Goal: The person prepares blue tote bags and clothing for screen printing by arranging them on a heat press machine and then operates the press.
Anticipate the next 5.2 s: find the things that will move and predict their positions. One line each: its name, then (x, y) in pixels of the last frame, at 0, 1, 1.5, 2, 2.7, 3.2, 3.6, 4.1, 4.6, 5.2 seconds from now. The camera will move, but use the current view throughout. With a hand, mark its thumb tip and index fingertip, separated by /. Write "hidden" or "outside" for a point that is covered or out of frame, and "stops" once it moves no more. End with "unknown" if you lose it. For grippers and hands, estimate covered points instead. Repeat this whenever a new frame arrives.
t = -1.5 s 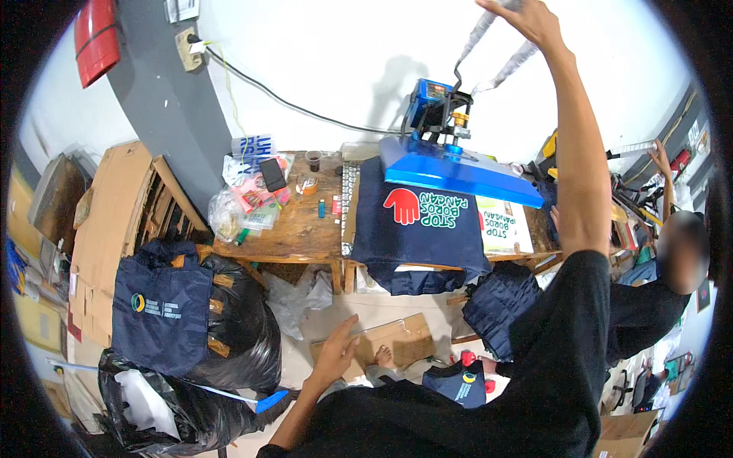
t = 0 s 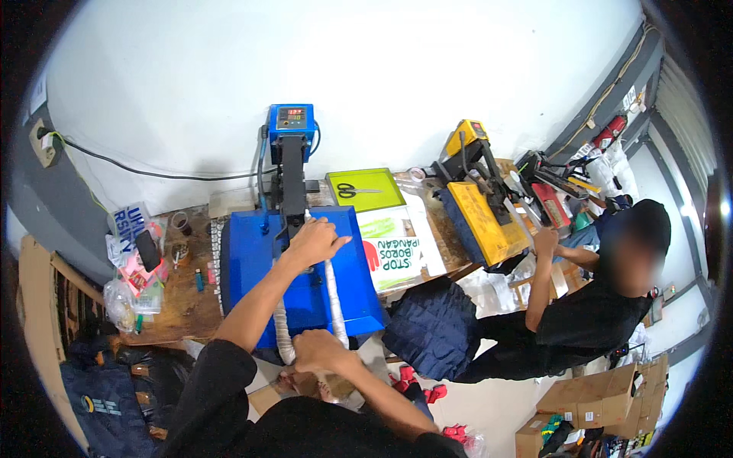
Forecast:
blue heat press lid with lever handle: (300, 273) (303, 276) (288, 288) (304, 247) (297, 237) stops
navy tote bag: (226, 275) (226, 275) (226, 275) (226, 275) (322, 314) (335, 440) outside outside outside outside
left hand: (347, 240)/(327, 243) (233, 249)/(248, 241) (211, 411)/(207, 407) (228, 355)/(219, 347) (231, 360)/(241, 359) (325, 413)/(317, 418) outside outside outside/(371, 453) (306, 441)/(305, 437)
right hand: (304, 362)/(308, 353) (311, 370)/(322, 341) (315, 355)/(326, 334) outside (412, 342)/(407, 348) outside outside outside outside outside

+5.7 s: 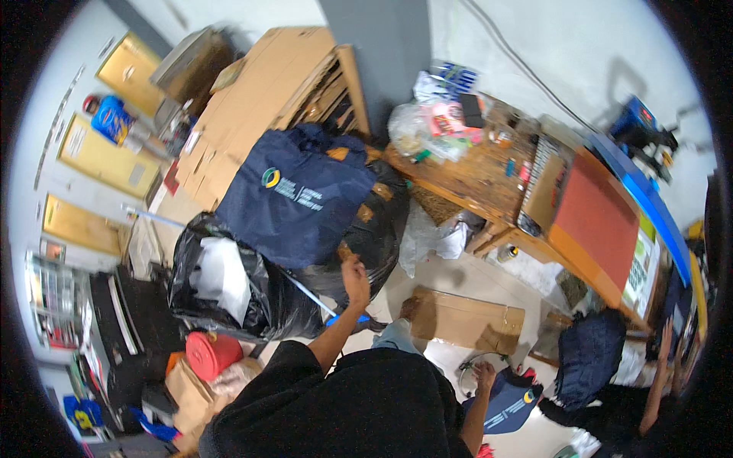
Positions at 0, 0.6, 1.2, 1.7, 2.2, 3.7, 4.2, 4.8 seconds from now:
navy tote bag: (295, 197) (291, 200) (282, 183) (394, 274) (524, 323) (581, 231) (581, 232) (588, 233)
left hand: (361, 265)/(355, 256) (291, 262)/(292, 270) (224, 184)/(232, 186) (456, 332)/(451, 312) (469, 304)/(480, 303) (535, 176)/(526, 188) (527, 161)/(524, 160) (548, 177)/(540, 181)
right hand: (482, 362)/(482, 360) (446, 309)/(443, 310) (421, 291)/(421, 287) (480, 303)/(458, 304) (543, 357)/(548, 345) (626, 250)/(632, 254) (636, 254)/(636, 261) (628, 282)/(621, 291)

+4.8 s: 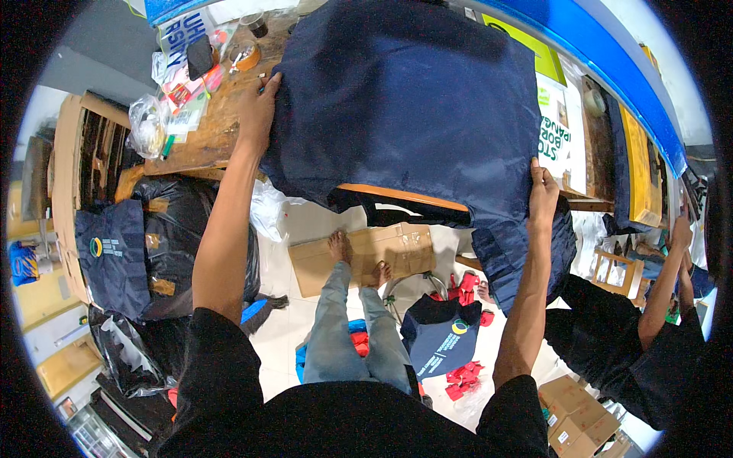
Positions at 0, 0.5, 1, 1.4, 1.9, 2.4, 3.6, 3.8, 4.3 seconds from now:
clear transfer film with red hand logo: (552, 137) (552, 137) (552, 137) (552, 137) (552, 137) (545, 136) (401, 76) (401, 79) (407, 76)
left hand: (280, 76)/(282, 85) (288, 83)/(300, 99) (294, 83)/(303, 100) (276, 102)/(283, 109) (273, 112)/(287, 123) (240, 205)/(239, 201) (352, 134)/(333, 93) (352, 130)/(331, 92) (350, 127)/(331, 88)
right hand: (535, 161)/(528, 178) (522, 155)/(517, 166) (516, 159)/(505, 161) (527, 171)/(521, 175) (518, 167)/(510, 175) (500, 134)/(509, 117) (431, 144)/(466, 116) (454, 154)/(483, 128) (469, 154)/(490, 126)

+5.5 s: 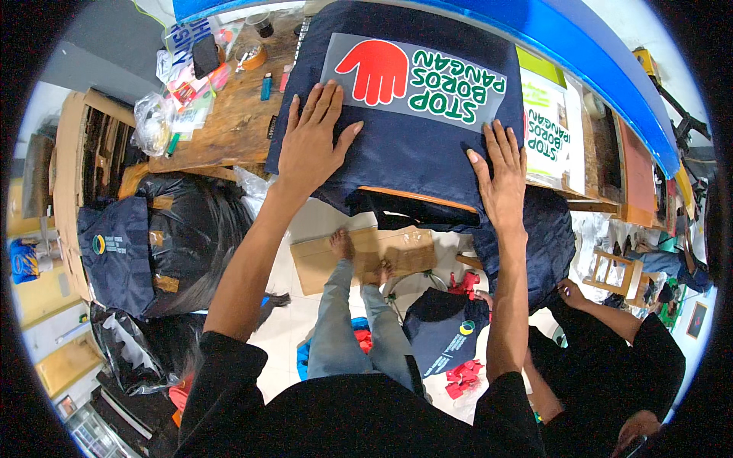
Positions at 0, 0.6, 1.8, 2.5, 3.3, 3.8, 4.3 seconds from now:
blue heat press lid with lever handle: (521, 21) (521, 21) (521, 21) (521, 21) (521, 21) (521, 21) (489, 35)
navy tote bag: (407, 126) (405, 123) (406, 129) (406, 129) (408, 126) (292, 81) (292, 81)
left hand: (356, 126)/(340, 88) (305, 69)/(296, 63) (345, 136)/(333, 90) (319, 108)/(292, 76) (281, 92)/(286, 70) (229, 171)/(216, 153) (278, 267)/(264, 244)
right hand: (473, 155)/(491, 127) (533, 133)/(536, 134) (477, 158)/(490, 128) (517, 143)/(529, 127) (545, 149)/(548, 132) (601, 195)/(600, 183) unknown

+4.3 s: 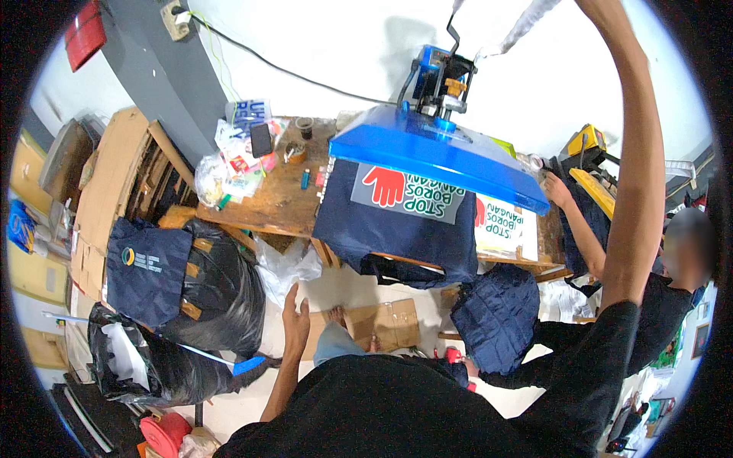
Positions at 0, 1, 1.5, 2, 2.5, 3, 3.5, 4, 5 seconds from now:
blue heat press lid with lever handle: (413, 174) (402, 195) (403, 195) (403, 198) (403, 203) (403, 204) (407, 194) (394, 191) (436, 150)
left hand: (304, 304)/(296, 287) (428, 263)/(440, 231) (436, 246)/(436, 228) (432, 241)/(434, 228) (462, 177)/(436, 179) (473, 170)/(441, 176) (483, 153)/(474, 154) (195, 308)/(202, 306) (281, 355)/(281, 355)

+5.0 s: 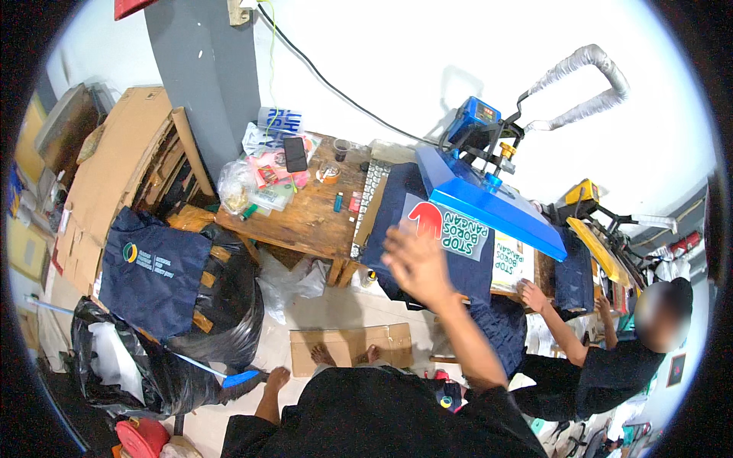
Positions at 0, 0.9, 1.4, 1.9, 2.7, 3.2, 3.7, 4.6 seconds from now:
blue heat press lid with lever handle: (490, 197) (490, 197) (490, 197) (490, 197) (500, 199) (447, 230) (442, 239) (430, 237)
clear transfer film with red hand logo: (444, 228) (531, 271) (408, 359) (165, 347) hidden hidden hidden hidden
left hand: (292, 369)/(291, 368) (327, 356)/(324, 358) (402, 374)/(407, 354) (178, 387)/(160, 371) (302, 350)/(305, 343) (514, 298)/(538, 282) (486, 288)/(495, 273) (497, 221)/(478, 218)
right hand: (407, 252)/(417, 226) (545, 274)/(535, 271) (425, 371)/(419, 368) (354, 334)/(354, 322) (578, 24)/(602, 17) (493, 273)/(511, 258) (442, 298)/(441, 288) (423, 298)/(433, 293)

